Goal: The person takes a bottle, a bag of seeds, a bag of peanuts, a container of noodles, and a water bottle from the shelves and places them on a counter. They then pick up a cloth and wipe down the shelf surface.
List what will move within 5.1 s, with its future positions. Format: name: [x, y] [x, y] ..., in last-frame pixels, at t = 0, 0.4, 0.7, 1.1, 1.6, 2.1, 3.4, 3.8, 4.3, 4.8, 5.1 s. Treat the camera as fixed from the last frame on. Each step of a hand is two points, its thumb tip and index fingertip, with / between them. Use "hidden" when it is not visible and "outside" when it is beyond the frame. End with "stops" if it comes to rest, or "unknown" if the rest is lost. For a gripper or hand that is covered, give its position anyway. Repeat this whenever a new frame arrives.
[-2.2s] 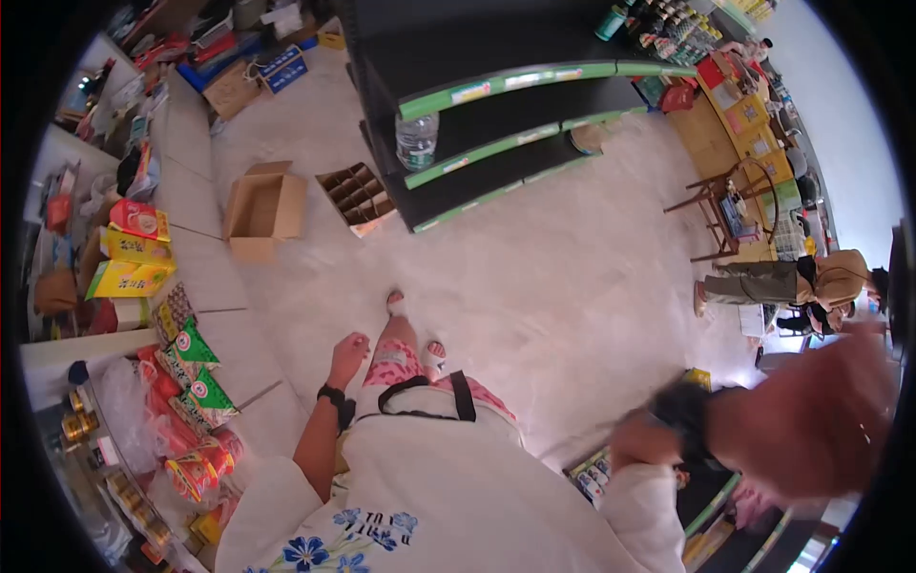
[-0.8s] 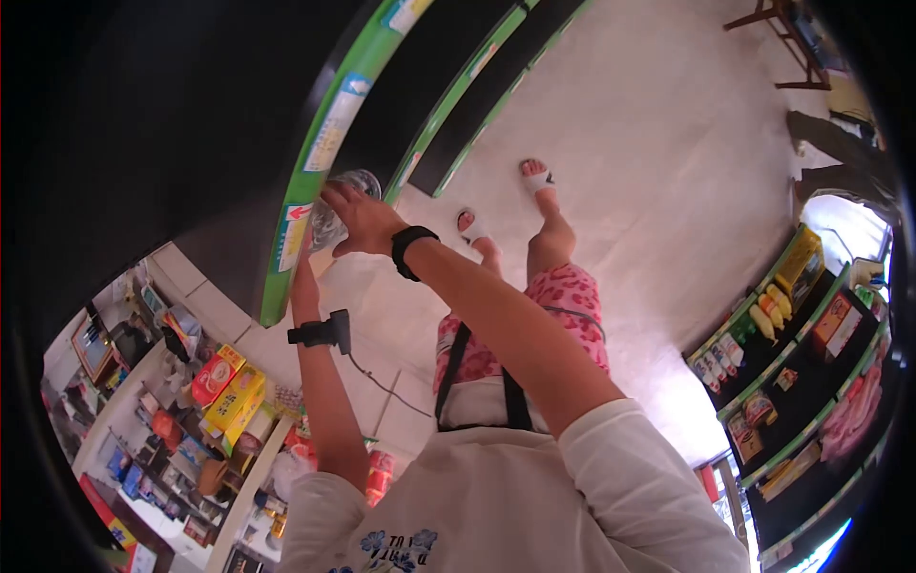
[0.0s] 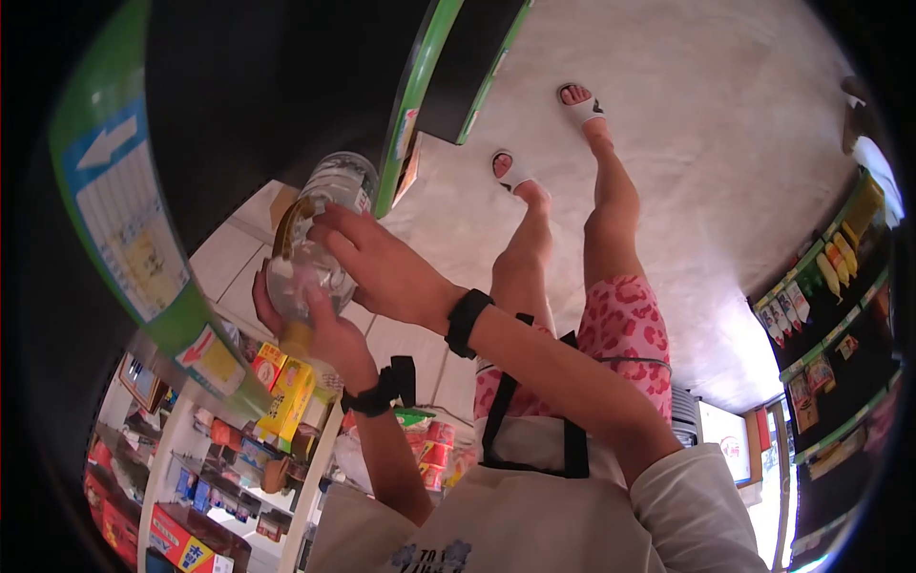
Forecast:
clear plastic bottle with yellow cap: [318, 246] [333, 232] [360, 233] [425, 292] outside outside [443, 565] [443, 548] [451, 525] [443, 511] [442, 507]
left hand: [314, 284]/[266, 269] [346, 287]/[293, 267] [365, 310]/[306, 289] [409, 369]/[354, 326] outside outside [446, 547]/[444, 549] [448, 530]/[447, 531] [453, 505]/[452, 507] [448, 490]/[447, 491] [449, 485]/[447, 487]
right hand: [355, 275]/[319, 232] [385, 274]/[339, 235] [407, 287]/[359, 240] [473, 341]/[427, 282] [507, 558]/[423, 560] outside/[442, 562] [463, 542]/[444, 529] [460, 525]/[445, 514] [464, 499]/[453, 494] [458, 486]/[444, 482] [458, 480]/[444, 476]

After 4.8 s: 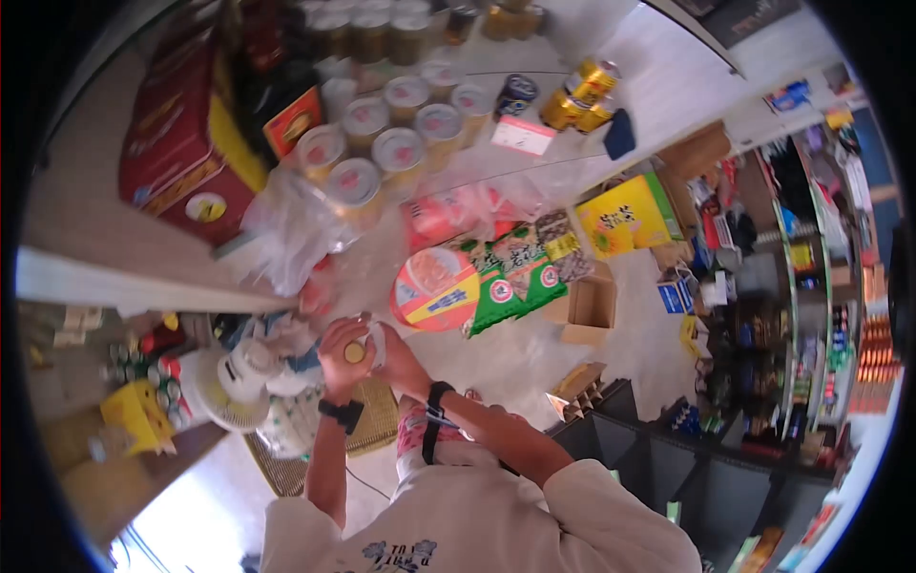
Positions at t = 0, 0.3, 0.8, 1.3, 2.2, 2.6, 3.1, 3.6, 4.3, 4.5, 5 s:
clear plastic bottle with yellow cap: [365, 348] [366, 331] [338, 325] [341, 321] [512, 353] hidden hidden hidden hidden hidden hidden
brown cloth: [694, 155] [694, 155] [694, 155] [694, 155] [694, 155] [694, 155] [700, 138] [765, 225] [627, 495] [606, 516] [593, 509]
left hand: [371, 342]/[368, 333] [366, 332]/[364, 323] [363, 324]/[357, 317] [360, 307]/[352, 301] [615, 318]/[619, 310] [730, 167]/[715, 143] [725, 120]/[711, 110] [783, 238]/[779, 222] [655, 507]/[660, 502] [634, 523]/[638, 522] [617, 511]/[618, 511]
right hand: [365, 366]/[376, 321] [364, 354]/[375, 313] [357, 348]/[363, 311] [360, 343]/[369, 302] [598, 363]/[594, 355] [615, 391]/[612, 385] [628, 387]/[625, 384] [644, 407]/[643, 404] [640, 514]/[643, 515] [615, 533]/[619, 533] [603, 531]/[604, 535]

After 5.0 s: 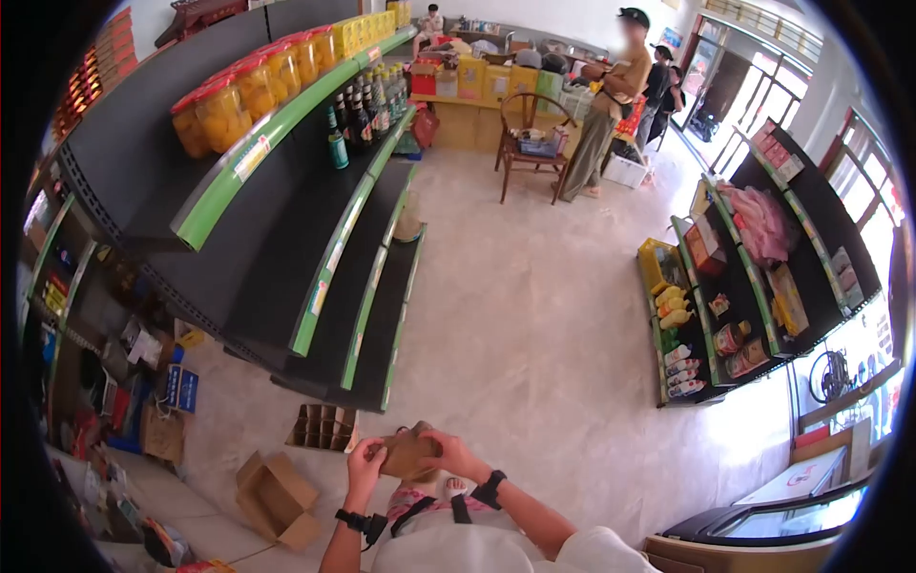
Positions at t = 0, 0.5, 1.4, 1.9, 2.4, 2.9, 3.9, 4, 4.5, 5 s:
brown cloth: [408, 453] [361, 388] [321, 354] [316, 348] [313, 352] [312, 335] [346, 253] [347, 251] [322, 300] [337, 261]
left hand: [385, 450]/[382, 443] [340, 373]/[340, 370] [327, 370]/[315, 353] [321, 355]/[310, 341] [319, 358]/[306, 351] [317, 344]/[307, 342] [347, 259]/[340, 250] [348, 256]/[342, 247] [326, 308]/[312, 310] [340, 272]/[327, 268]
right hand: [421, 461]/[421, 433] [385, 402]/[385, 392] [335, 375]/[332, 361] [330, 368]/[329, 357] [330, 372]/[325, 357] [331, 351]/[325, 340] [359, 267]/[358, 258] [360, 264]/[359, 256] [346, 311]/[337, 303] [355, 265]/[350, 259]

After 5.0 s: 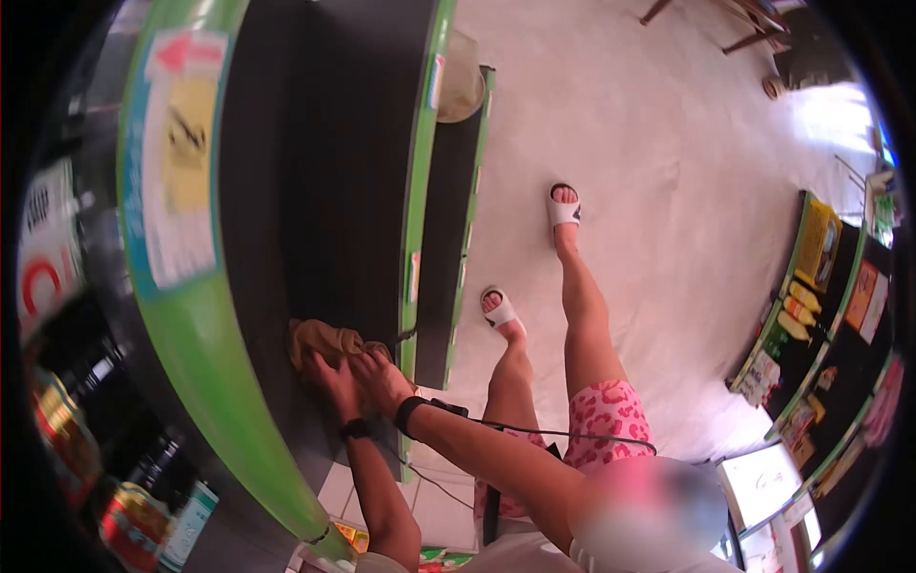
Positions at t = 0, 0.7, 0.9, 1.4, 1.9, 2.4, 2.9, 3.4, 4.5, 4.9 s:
brown cloth: [329, 348] [328, 183] [347, 117] [328, 275] [340, 153] [363, 32] [339, 223] [349, 31] [320, 191] [339, 86]
left hand: [344, 359]/[319, 349] [344, 211]/[321, 189] [360, 143]/[340, 113] [358, 303]/[327, 291] [350, 173]/[327, 150] [364, 55]/[344, 38] [364, 238]/[335, 242] [365, 51]/[338, 40] [344, 204]/[317, 205] [343, 128]/[333, 107]
right hand: [368, 390]/[352, 363] [388, 251]/[375, 225] [392, 197]/[381, 169] [371, 331]/[362, 299] [396, 214]/[385, 203] [408, 66]/[400, 53] [392, 259]/[382, 241] [401, 60]/[389, 41] [373, 221]/[364, 203] [368, 152]/[358, 134]

